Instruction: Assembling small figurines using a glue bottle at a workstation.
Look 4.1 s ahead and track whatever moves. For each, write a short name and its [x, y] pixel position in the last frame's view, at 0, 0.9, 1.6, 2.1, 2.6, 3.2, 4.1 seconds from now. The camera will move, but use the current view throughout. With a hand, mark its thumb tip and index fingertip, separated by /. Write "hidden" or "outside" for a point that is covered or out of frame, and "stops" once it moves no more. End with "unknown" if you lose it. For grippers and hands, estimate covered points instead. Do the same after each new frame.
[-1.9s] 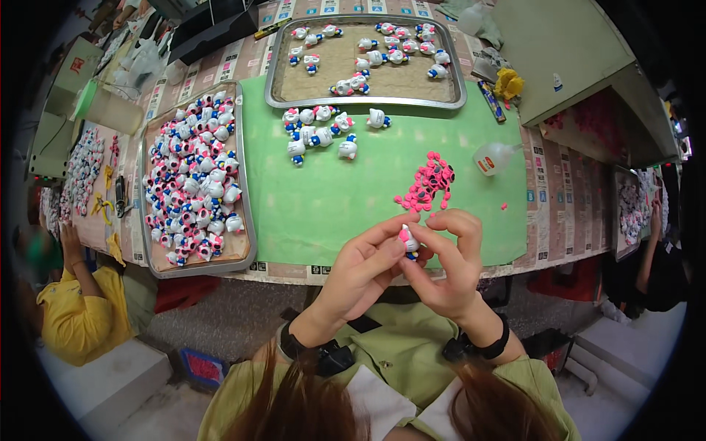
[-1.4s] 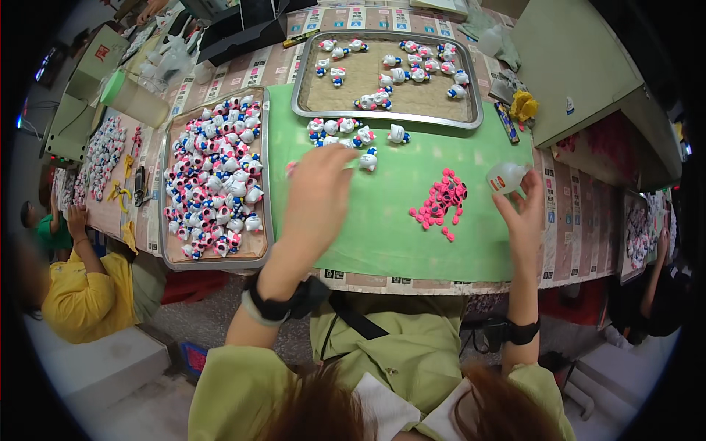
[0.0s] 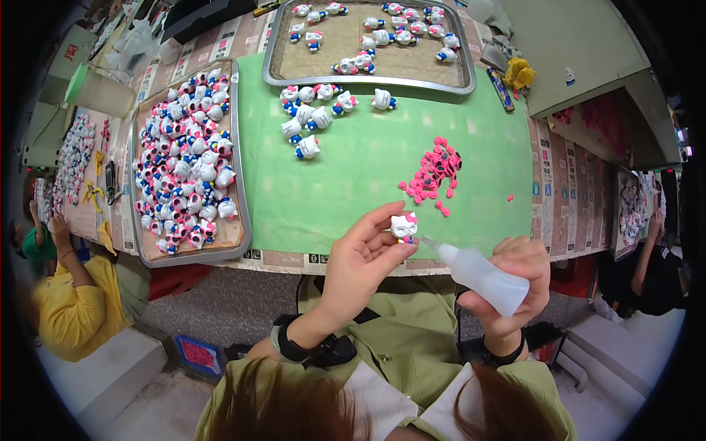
white and blue cat figurine: [404, 227] [402, 228] [402, 228] [382, 217] [413, 232] [429, 238] [420, 235]
translucent glue bottle: [485, 279] [492, 274] [491, 276] [510, 140] [505, 141] stops
small pink and black plastic piece: hidden hidden hidden hidden [439, 196] [428, 214] [423, 214]
left hand: [409, 245]/[403, 205] [408, 246]/[402, 208] [404, 247]/[400, 210] [384, 233]/[378, 201] [411, 247]/[410, 220] [427, 254]/[430, 223] [417, 251]/[420, 219]
right hand: [450, 303]/[502, 265] [453, 296]/[502, 259] [467, 291]/[510, 252] [510, 145]/[532, 136] [446, 211]/[450, 199] [440, 217]/[434, 206] [434, 225]/[432, 209]

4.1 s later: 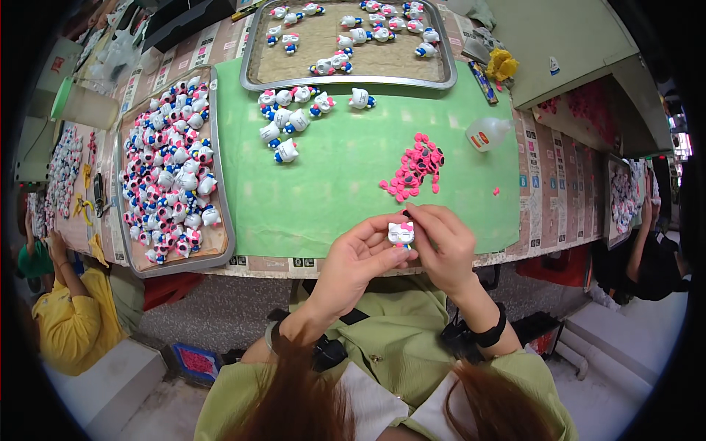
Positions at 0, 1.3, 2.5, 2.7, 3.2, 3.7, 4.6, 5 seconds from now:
white and blue cat figurine: [402, 234] [404, 251] [390, 238] [389, 241] [379, 237] [259, 259] hidden hidden
small pink and black plastic piece: [406, 213] [411, 252] [389, 235] [388, 238] [379, 232] [267, 256] hidden hidden
left hand: [400, 250]/[403, 217] [400, 264]/[401, 241] [381, 242]/[395, 217] [380, 245]/[395, 221] [369, 240]/[382, 217] [283, 276]/[250, 240] [160, 215]/[148, 196] [157, 220]/[152, 202]
right hand: [417, 223]/[415, 207] [411, 257]/[413, 241] [397, 255]/[403, 231] [396, 258]/[403, 236] [385, 256]/[390, 232] [307, 158]/[290, 142] [177, 228]/[151, 187] [512, 127]/[529, 106]

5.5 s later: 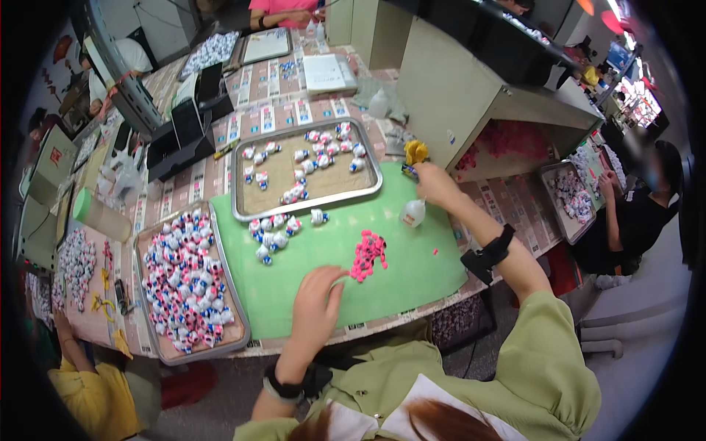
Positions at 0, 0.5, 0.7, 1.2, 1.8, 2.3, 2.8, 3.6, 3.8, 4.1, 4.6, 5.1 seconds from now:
white and blue cat figurine: [264, 255] [264, 255] [264, 255] [264, 255] [267, 253] [281, 264] [276, 265] [282, 281] [283, 280] [283, 280] [284, 279] [327, 285]
translucent glue bottle: [414, 213] [414, 213] [414, 213] [414, 213] [414, 213] [414, 213] [414, 213] [431, 184] [443, 147] [437, 141] [441, 141] [441, 230]
blue and yellow lighter: [409, 172] [455, 209] [448, 208] [445, 203] [444, 200] [445, 200] [460, 189] [391, 183] stops
left hand: [340, 284]/[344, 272] [388, 266]/[392, 242] [361, 278]/[362, 255] [306, 284]/[306, 270] [286, 270]/[277, 248] [283, 270]/[277, 255] [282, 271]/[274, 258] [285, 287]/[278, 276] [287, 286]/[279, 275] [288, 287]/[280, 276] [288, 286]/[279, 274] [321, 293]/[324, 269]
right hand: [424, 179]/[420, 172] [451, 205]/[445, 204] [435, 207]/[445, 213] [434, 204]/[444, 207] [433, 203]/[444, 207] [432, 203]/[444, 206] [445, 190]/[449, 196] [428, 191]/[429, 181] [441, 148]/[453, 139] [433, 138]/[448, 132] [439, 140]/[451, 132] [454, 230]/[442, 219]

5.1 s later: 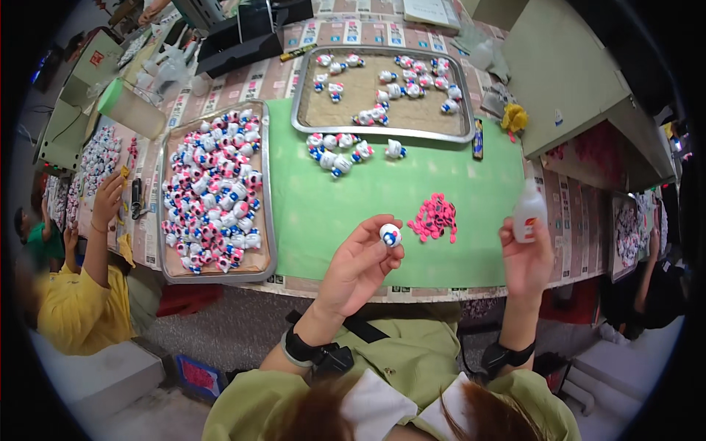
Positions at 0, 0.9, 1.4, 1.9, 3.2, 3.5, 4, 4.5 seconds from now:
white and blue cat figurine: [389, 235] [408, 250] [409, 253] [407, 252] hidden hidden hidden [380, 247]
translucent glue bottle: [529, 214] [488, 274] [484, 272] [493, 275] hidden [491, 178] stops
left hand: [377, 241]/[387, 213] [409, 268]/[405, 235] [410, 270]/[407, 240] [407, 269]/[406, 238] [369, 239]/[368, 211] [390, 226]/[383, 196] [390, 236]/[380, 206] [378, 256]/[372, 230]
right hand: [541, 219]/[529, 201] [478, 292]/[503, 260] [471, 289]/[499, 260] [478, 292]/[504, 263] [475, 198]/[492, 183] [443, 253]/[443, 245] [424, 224]/[420, 222] [459, 216]/[456, 211]

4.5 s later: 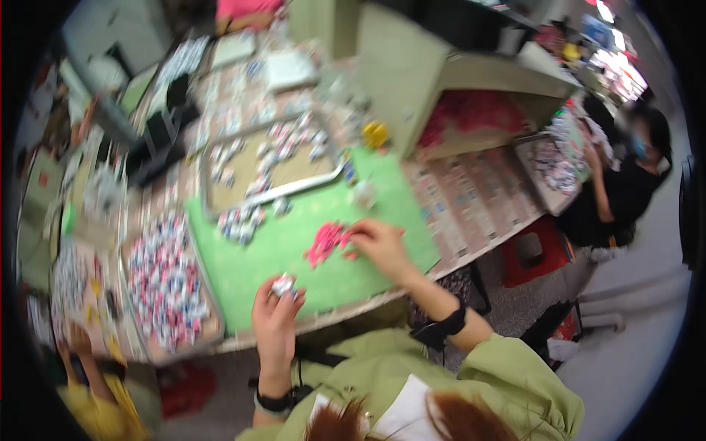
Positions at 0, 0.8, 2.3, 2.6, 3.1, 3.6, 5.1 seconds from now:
white and blue cat figurine: [284, 287] [309, 292] [329, 304] [319, 293] [298, 298] hidden hidden
white and blue cat figurine: [241, 235] [241, 235] [241, 235] [241, 235] [241, 235] hidden [298, 284]
translucent glue bottle: [365, 195] [365, 195] [365, 195] [365, 195] [365, 195] [365, 195] [356, 287]
small pink and black plastic piece: hidden [353, 259] [334, 303] [320, 293] [302, 296] hidden hidden
left hand: [288, 295]/[279, 277] [311, 301]/[307, 282] [327, 314]/[321, 298] [314, 303]/[316, 282] [290, 301]/[286, 286] [250, 248]/[241, 229] [317, 298]/[304, 274]
right hand: [352, 238]/[350, 235] [364, 265]/[360, 260] [337, 308]/[331, 296] [331, 307]/[321, 284] [328, 308]/[318, 283] [375, 202]/[382, 173] [349, 310]/[361, 272]

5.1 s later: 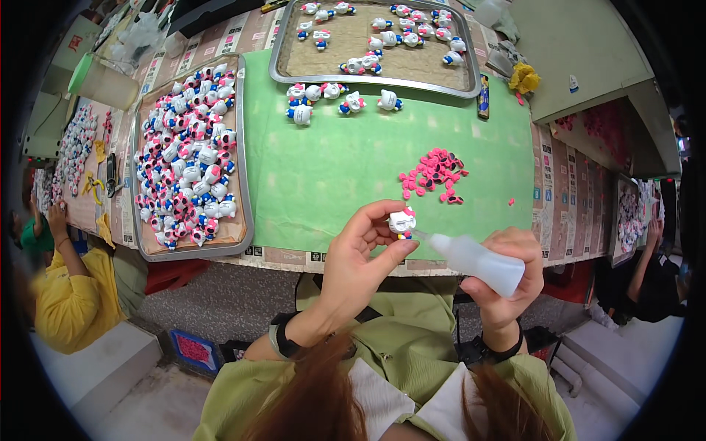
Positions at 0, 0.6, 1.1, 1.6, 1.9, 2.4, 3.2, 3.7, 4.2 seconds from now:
white and blue cat figurine: [402, 224] [404, 223] [393, 215] [393, 212] [396, 215] [404, 220] [416, 224] [427, 245] [431, 242]
translucent glue bottle: [482, 263] [495, 265] [537, 191] [511, 153] stops
small pink and black plastic piece: hidden hidden hidden hidden hidden [447, 203] [420, 226] [431, 246] [410, 240]
left hand: [409, 245]/[401, 205] [407, 241]/[400, 205] [394, 236]/[386, 199] [392, 230]/[383, 198] [396, 234]/[388, 201] [403, 237]/[398, 200] [418, 245]/[414, 206] [419, 257]/[424, 229] [395, 251]/[399, 229]
right hand: [452, 285]/[495, 247] [465, 283]/[509, 248] [527, 200]/[536, 182] [473, 203]/[481, 194] [474, 213]/[475, 205] [463, 208]/[459, 197] [446, 246]/[432, 225] [434, 254]/[435, 234] [422, 252]/[422, 241]

